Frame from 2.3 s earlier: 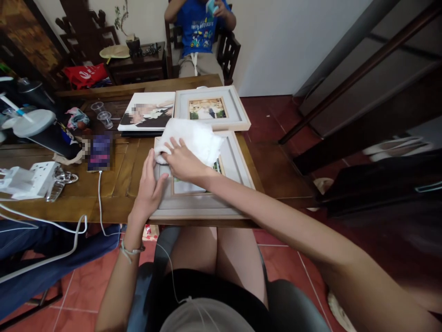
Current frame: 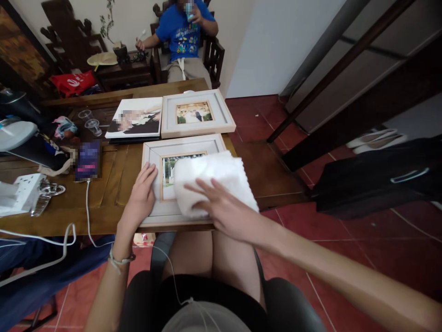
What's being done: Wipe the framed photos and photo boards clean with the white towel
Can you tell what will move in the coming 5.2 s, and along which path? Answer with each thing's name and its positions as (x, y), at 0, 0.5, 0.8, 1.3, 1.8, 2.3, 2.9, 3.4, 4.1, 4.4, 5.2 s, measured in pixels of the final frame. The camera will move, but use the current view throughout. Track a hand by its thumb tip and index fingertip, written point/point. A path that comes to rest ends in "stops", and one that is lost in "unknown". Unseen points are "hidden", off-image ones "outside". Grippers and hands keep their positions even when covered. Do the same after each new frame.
white towel: (214, 184) (213, 175) (210, 195) (204, 168) (190, 157) (192, 193) (217, 149) (199, 193) (208, 139) (246, 167) (236, 166)
left hand: (151, 185)/(161, 169) (150, 185)/(160, 168) (150, 185)/(160, 168) (149, 184)/(159, 167) (152, 180)/(157, 165) (151, 179)/(150, 161) (153, 182)/(161, 170) stops
right hand: (219, 211)/(190, 209) (213, 199)/(190, 200) (216, 223)/(188, 222) (202, 193)/(182, 190) (186, 179)/(169, 176) (191, 222)/(174, 222) (210, 172)/(194, 168) (196, 217)/(178, 219) (208, 154)/(192, 160) (243, 193)/(220, 193) (226, 194)/(210, 188)

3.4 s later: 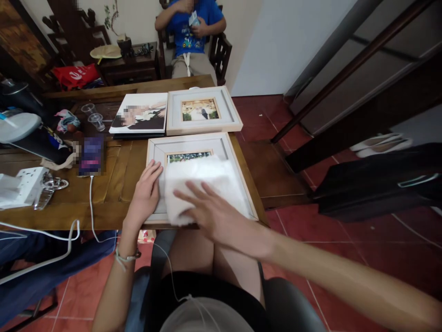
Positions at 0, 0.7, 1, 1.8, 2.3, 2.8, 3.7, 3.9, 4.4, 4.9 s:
white towel: (205, 191) (216, 137) (254, 166) (244, 165) (209, 200) (227, 119) (202, 157) (185, 142) (233, 188) (218, 194)
left hand: (158, 179)/(167, 167) (155, 180)/(167, 169) (155, 179)/(166, 168) (154, 179)/(167, 168) (156, 178)/(167, 168) (156, 179)/(167, 168) (159, 177)/(166, 166) (157, 175)/(158, 157) (155, 173)/(160, 160) (159, 174)/(164, 164)
right hand: (202, 215)/(183, 216) (215, 152)/(198, 157) (250, 193)/(226, 192) (232, 193)/(216, 187) (196, 231)/(182, 228) (232, 151)/(204, 146) (200, 179)/(177, 178) (182, 166)/(164, 166) (227, 220)/(205, 226) (203, 225)/(190, 226)

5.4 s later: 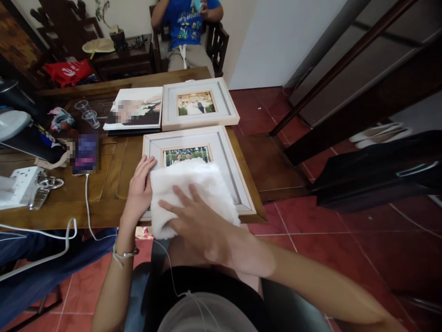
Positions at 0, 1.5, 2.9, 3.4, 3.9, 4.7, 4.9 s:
white towel: (192, 198) (238, 128) (236, 123) (229, 186) (216, 146) (218, 181) (217, 155)
right hand: (187, 237)/(172, 233) (235, 150)/(215, 152) (241, 159)/(217, 162) (236, 217)/(210, 220) (218, 172)/(197, 168) (226, 208)/(199, 201) (218, 180)/(198, 172)

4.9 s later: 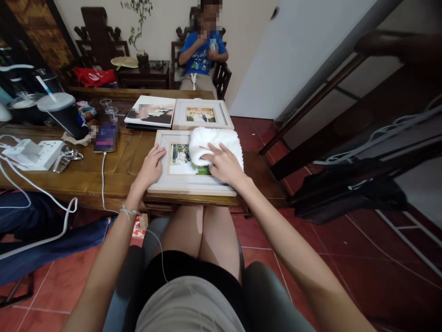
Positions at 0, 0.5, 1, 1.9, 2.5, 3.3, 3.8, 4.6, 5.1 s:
white towel: (215, 148) (212, 171) (213, 147) (215, 152) (210, 143) (217, 152) (207, 174) (203, 142) (200, 172)
right hand: (214, 167)/(199, 161) (215, 189)/(194, 184) (209, 165)/(195, 160) (211, 168)/(196, 163) (204, 161)/(188, 154) (220, 170)/(202, 168) (212, 194)/(189, 194) (199, 160)/(184, 156) (211, 190)/(189, 191)

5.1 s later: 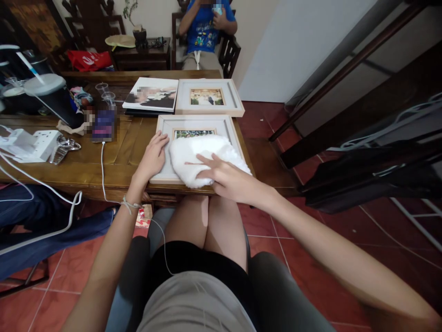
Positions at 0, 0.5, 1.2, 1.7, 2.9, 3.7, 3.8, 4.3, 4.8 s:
white towel: (206, 160) (191, 136) (188, 131) (210, 115) (238, 140) (220, 126) (222, 139) (227, 167) (228, 130)
left hand: (164, 147)/(174, 140) (163, 135)/(164, 122) (165, 137)/(165, 120) (169, 147)/(171, 131) (161, 148)/(171, 139) stops
right hand: (219, 180)/(193, 181) (196, 156)/(175, 156) (184, 148)/(168, 148) (204, 134)/(189, 132) (239, 158)/(218, 158) (217, 146)/(200, 142) (223, 158)/(202, 157) (238, 201)/(210, 197) (233, 153)/(209, 146)

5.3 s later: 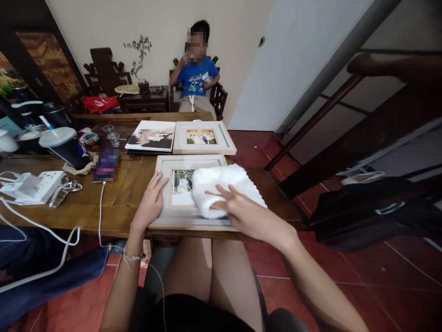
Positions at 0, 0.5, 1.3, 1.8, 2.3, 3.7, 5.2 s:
white towel: (226, 190) (209, 181) (187, 177) (236, 203) (200, 199) (239, 174) (219, 170)
left hand: (160, 190)/(172, 180) (162, 190)/(171, 180) (159, 183)/(159, 168) (164, 185)/(162, 170) (167, 189)/(172, 176) (163, 192)/(176, 187) (170, 192)/(174, 183)
right hand: (237, 214)/(207, 214) (215, 200)/(190, 196) (181, 195)/(168, 196) (236, 227)/(214, 231) (201, 219)/(183, 220) (245, 196)/(222, 189) (211, 188)/(197, 177)

